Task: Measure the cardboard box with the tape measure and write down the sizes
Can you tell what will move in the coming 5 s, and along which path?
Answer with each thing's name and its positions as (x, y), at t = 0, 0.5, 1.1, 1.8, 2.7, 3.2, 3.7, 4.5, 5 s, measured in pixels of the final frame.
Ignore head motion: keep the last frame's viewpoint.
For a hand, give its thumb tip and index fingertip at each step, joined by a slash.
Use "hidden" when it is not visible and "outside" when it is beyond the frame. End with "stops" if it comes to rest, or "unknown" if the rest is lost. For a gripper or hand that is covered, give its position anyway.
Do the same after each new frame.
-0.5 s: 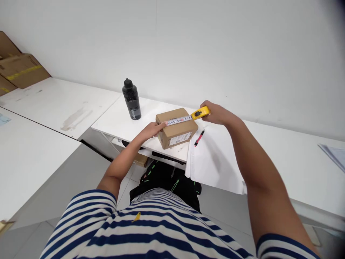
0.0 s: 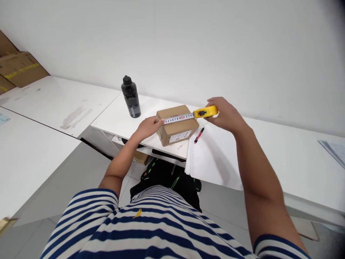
small cardboard box with yellow tape: (177, 125) (179, 122) (163, 127) (167, 133) (171, 130) stops
yellow tape measure: (206, 112) (207, 142) (189, 119) (160, 113) (163, 116) (167, 116) (189, 124) (200, 132) (200, 134)
left hand: (164, 119)/(156, 127) (183, 136)/(175, 117) (154, 144)/(150, 131) (159, 123)/(153, 114) (158, 123)/(155, 115) (159, 124)/(159, 115) stops
right hand: (205, 118)/(207, 109) (197, 147)/(209, 139) (180, 127)/(193, 107) (157, 117)/(155, 106) (161, 121)/(155, 112) (163, 122)/(158, 114) (183, 130)/(182, 122) (195, 136)/(192, 125) (195, 141)/(197, 125)

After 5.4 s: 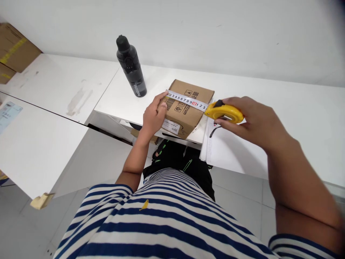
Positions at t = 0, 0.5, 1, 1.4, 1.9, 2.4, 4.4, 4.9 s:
yellow tape measure: (225, 113) (217, 104) (195, 94) (176, 87) (244, 141) (212, 145) (216, 140) (216, 140)
red and black pen: (218, 119) (218, 119) (218, 119) (218, 119) (218, 119) (218, 119) hidden (247, 103)
left hand: (164, 104)/(168, 92) (164, 105)/(169, 93) (164, 104)/(169, 92) (165, 102)/(163, 89) (212, 171)/(214, 135) (224, 138)/(217, 125) (229, 136)/(225, 132) (228, 136)/(224, 131)
right hand: (217, 120)/(213, 104) (209, 111)/(204, 95) (187, 104)/(186, 78) (171, 96)/(170, 76) (242, 144)/(242, 123) (234, 111)/(229, 106) unknown

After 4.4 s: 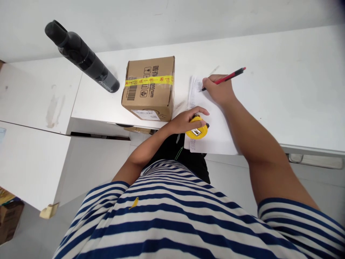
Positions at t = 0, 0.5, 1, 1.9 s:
red and black pen: hidden (225, 80) (225, 78) (199, 99)

